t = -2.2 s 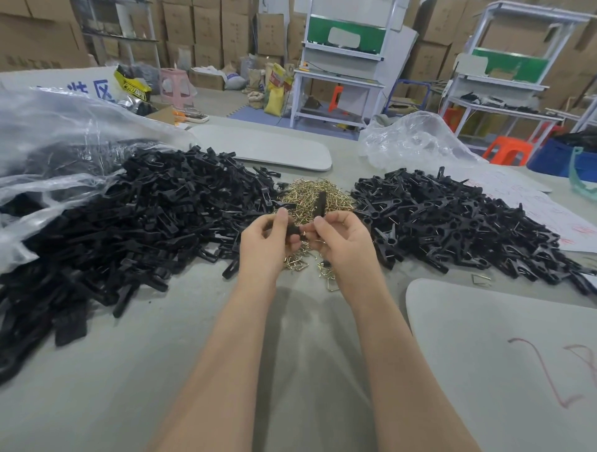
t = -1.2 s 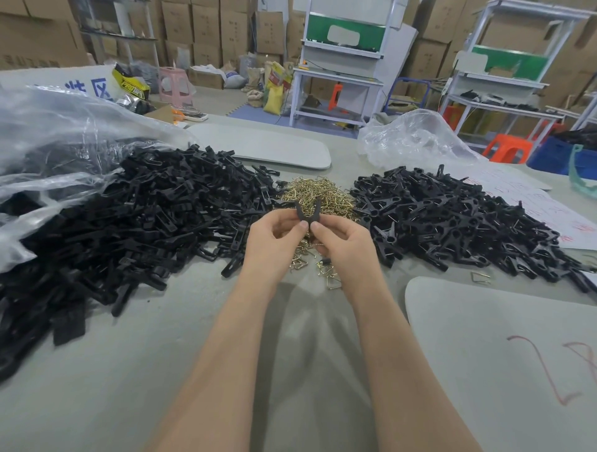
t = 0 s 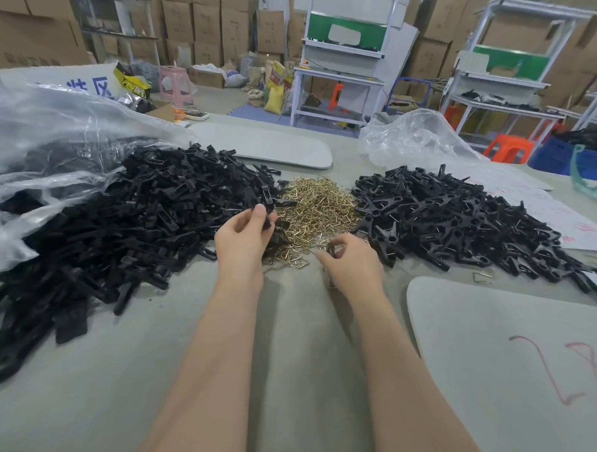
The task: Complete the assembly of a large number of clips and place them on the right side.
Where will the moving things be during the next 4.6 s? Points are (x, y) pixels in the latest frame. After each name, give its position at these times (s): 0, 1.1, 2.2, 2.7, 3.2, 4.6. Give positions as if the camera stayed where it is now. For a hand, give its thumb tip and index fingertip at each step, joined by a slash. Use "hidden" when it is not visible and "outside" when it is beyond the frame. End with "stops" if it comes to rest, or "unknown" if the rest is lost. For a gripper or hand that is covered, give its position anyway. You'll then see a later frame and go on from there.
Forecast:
black plastic clip half: (268, 222) (291, 217) (314, 247) (336, 248) (333, 240) hidden
black plastic clip half: (271, 222) (297, 223) (318, 238) (334, 241) (335, 237) hidden
brass wire spring: (328, 252) (327, 234) (324, 239) (341, 244) hidden hidden
left hand: (261, 206)/(266, 209) (301, 230)/(295, 222) (319, 250)/(317, 240) (341, 254)/(337, 236) (330, 255)/(327, 226) (303, 214)/(306, 218)
right hand: (317, 247)/(329, 241) (325, 233)/(328, 226) (321, 232)/(323, 244) (337, 229)/(310, 252) (340, 230)/(337, 228) (320, 216)/(321, 217)

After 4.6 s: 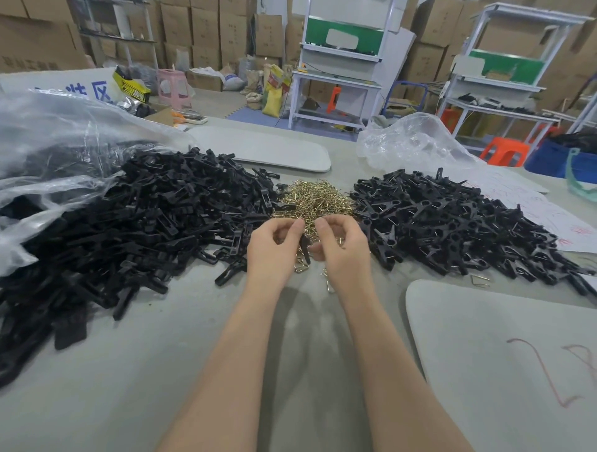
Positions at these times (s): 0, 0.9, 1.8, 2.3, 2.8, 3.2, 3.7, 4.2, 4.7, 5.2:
black plastic clip half: (303, 246) (300, 225) (306, 223) (301, 215) (279, 217) (299, 217) (320, 245) (323, 250) (338, 255) (330, 250)
black plastic clip half: hidden (311, 230) (314, 230) (304, 214) (284, 214) (302, 217) (319, 236) (322, 239) (335, 246) (327, 241)
brass wire spring: hidden hidden hidden (331, 272) (324, 247) (339, 230) (334, 235) (334, 242) (342, 247) (334, 243)
left hand: (302, 218)/(305, 221) (304, 229)/(302, 213) (304, 220)/(308, 211) (293, 221)/(296, 218) (283, 215)/(284, 215) (305, 232)/(301, 225) (313, 246)/(316, 232) (315, 250)/(320, 237) (337, 262)/(337, 249) (332, 255)/(325, 248)
right hand: (319, 220)/(320, 220) (314, 232)/(311, 222) (319, 228)/(311, 218) (328, 251)/(341, 248) (327, 246)/(321, 243) (341, 223)/(343, 223) (334, 230)/(338, 236) (335, 237)/(339, 244) (339, 236)/(306, 259) (338, 222)/(315, 253)

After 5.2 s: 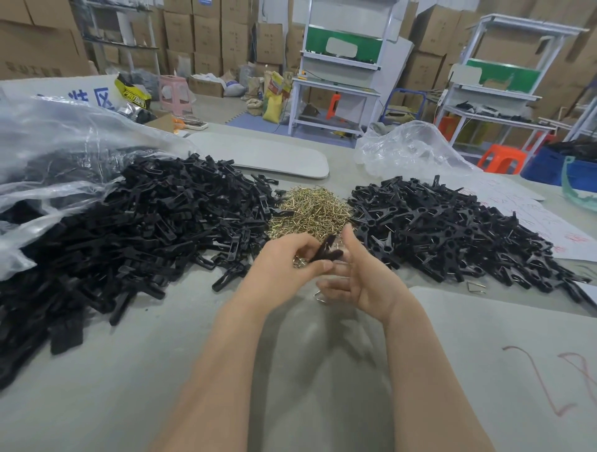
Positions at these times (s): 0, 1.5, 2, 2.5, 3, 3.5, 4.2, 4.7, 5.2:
black plastic clip half: hidden hidden (296, 240) (301, 230) (297, 227) (301, 227) (307, 229) (285, 216) (300, 216)
black plastic clip half: hidden (313, 244) (322, 222) (312, 225) (312, 231) (310, 228) (311, 226) (290, 213) (303, 213)
brass wire spring: (320, 297) (320, 297) (320, 297) (320, 297) (320, 297) (320, 297) (320, 297) (317, 277) (315, 256)
left hand: (328, 262)/(322, 254) (293, 229)/(293, 227) (292, 237)/(300, 232) (299, 233)/(301, 228) (296, 232)/(296, 221) (299, 232)/(301, 225) (297, 232)/(297, 226) (281, 225)/(282, 221) (295, 230)/(294, 226)
right hand: (335, 230)/(312, 260) (297, 235)/(295, 237) (313, 231)/(315, 217) (309, 229)/(312, 212) (315, 235)/(314, 227) (316, 236)/(309, 222) (320, 246)/(331, 252) (308, 285)/(300, 274) (317, 259)/(311, 256)

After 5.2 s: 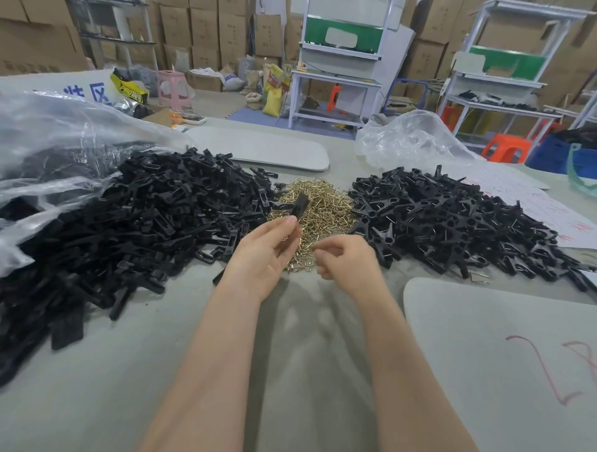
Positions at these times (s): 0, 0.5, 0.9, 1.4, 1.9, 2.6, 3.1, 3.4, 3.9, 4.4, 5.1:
black plastic clip half: (298, 208) (318, 240) (330, 246) (329, 257) (331, 257) (330, 259) (326, 250) (323, 248) (321, 249) (324, 251) (338, 251)
black plastic clip half: (302, 205) (312, 231) (324, 236) (326, 247) (330, 245) (330, 249) (326, 240) (323, 238) (321, 239) (323, 240) (334, 240)
brass wire spring: (314, 249) (348, 230) (341, 238) (346, 246) (347, 248) (345, 250) (335, 243) (332, 242) (333, 242) (335, 243) (341, 242)
left hand: (294, 222)/(293, 218) (311, 242)/(309, 229) (320, 247)/(322, 231) (319, 256)/(323, 239) (318, 254)/(324, 240) (319, 257)/(325, 244) (325, 259)/(327, 249) (315, 252)/(321, 239) (314, 251)/(318, 237) (317, 253)/(319, 240) (335, 259)/(328, 249)
right hand: (318, 251)/(311, 249) (350, 229)/(347, 225) (344, 231)/(353, 225) (344, 247)/(350, 241) (344, 249)/(351, 244) (343, 250)/(352, 244) (335, 237)/(341, 236) (337, 243)/(335, 230) (336, 241)/(337, 243) (336, 237)/(339, 247) (333, 233)/(301, 257)

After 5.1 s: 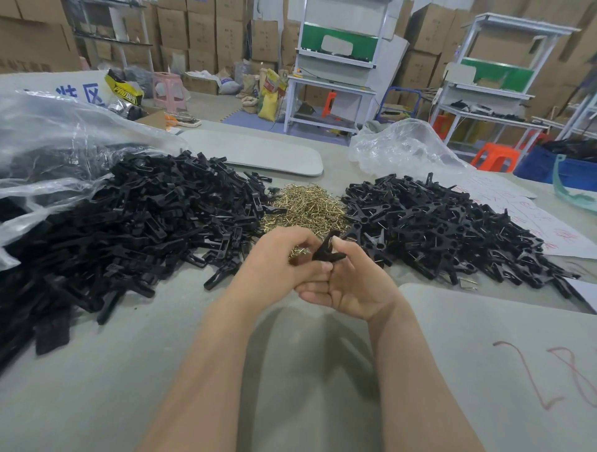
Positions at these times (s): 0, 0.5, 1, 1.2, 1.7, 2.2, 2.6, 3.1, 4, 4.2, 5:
black plastic clip half: (329, 256) (321, 246) hidden hidden hidden hidden hidden hidden hidden hidden hidden
black plastic clip half: (326, 246) (317, 237) hidden hidden hidden hidden hidden hidden hidden hidden hidden
brass wire spring: (332, 248) (323, 238) hidden hidden hidden hidden hidden hidden hidden hidden hidden
black plastic clip half: hidden hidden hidden hidden hidden (275, 243) (278, 233) (286, 230) (294, 227) (289, 227) (295, 228)
black plastic clip half: hidden hidden hidden hidden (290, 249) (305, 246) (312, 229) (310, 237) (301, 227) (306, 226) (303, 231)
left hand: (327, 265)/(320, 255) (321, 254)/(321, 240) (216, 211)/(218, 201) (197, 221)/(201, 211) (201, 221)/(203, 210) (291, 228)/(296, 235) (283, 229)/(279, 226) (290, 238)/(292, 229) (294, 235)/(292, 224) (292, 235)/(293, 227) (294, 225)/(294, 222)
right hand: (325, 239)/(293, 262) (322, 226)/(291, 255) (347, 186)/(398, 161) (249, 258)/(259, 233) (270, 251)/(270, 263) (291, 249)/(291, 244) (311, 224)/(317, 210) (304, 236)/(300, 225) (305, 232)/(299, 223) (312, 229)/(305, 224) (309, 230)/(301, 220)

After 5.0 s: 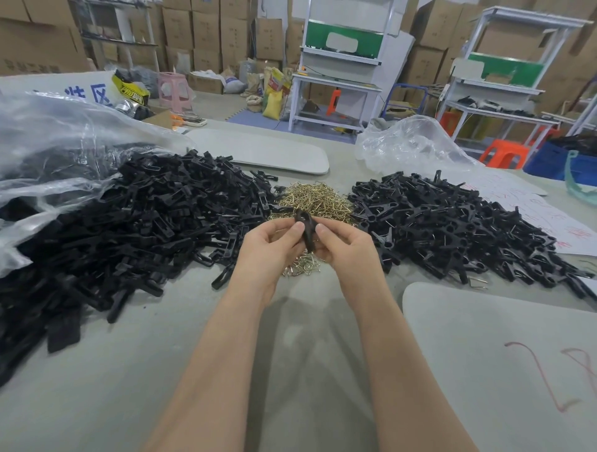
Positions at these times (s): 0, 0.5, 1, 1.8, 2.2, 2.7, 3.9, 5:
black plastic clip half: (302, 226) (271, 204) (274, 218) (290, 213) (303, 221) (293, 217) (280, 218) (297, 232)
black plastic clip half: (310, 230) (275, 203) (277, 216) (293, 213) (305, 221) (295, 217) (286, 217) (303, 240)
brass wire spring: hidden hidden (315, 260) (318, 247) (313, 237) (314, 235) (328, 234) (329, 236)
left hand: (301, 224)/(302, 221) (270, 215)/(270, 213) (275, 220)/(278, 221) (293, 228)/(291, 225) (306, 236)/(308, 234) (296, 231)/(300, 231) (287, 226)/(279, 225) (298, 243)/(294, 234)
right hand: (316, 228)/(308, 218) (284, 267)/(298, 252) (322, 254)/(316, 249) (325, 242)/(319, 226) (320, 243)/(312, 229) (321, 237)/(318, 234) (332, 235)/(325, 227) (332, 236)/(333, 226)

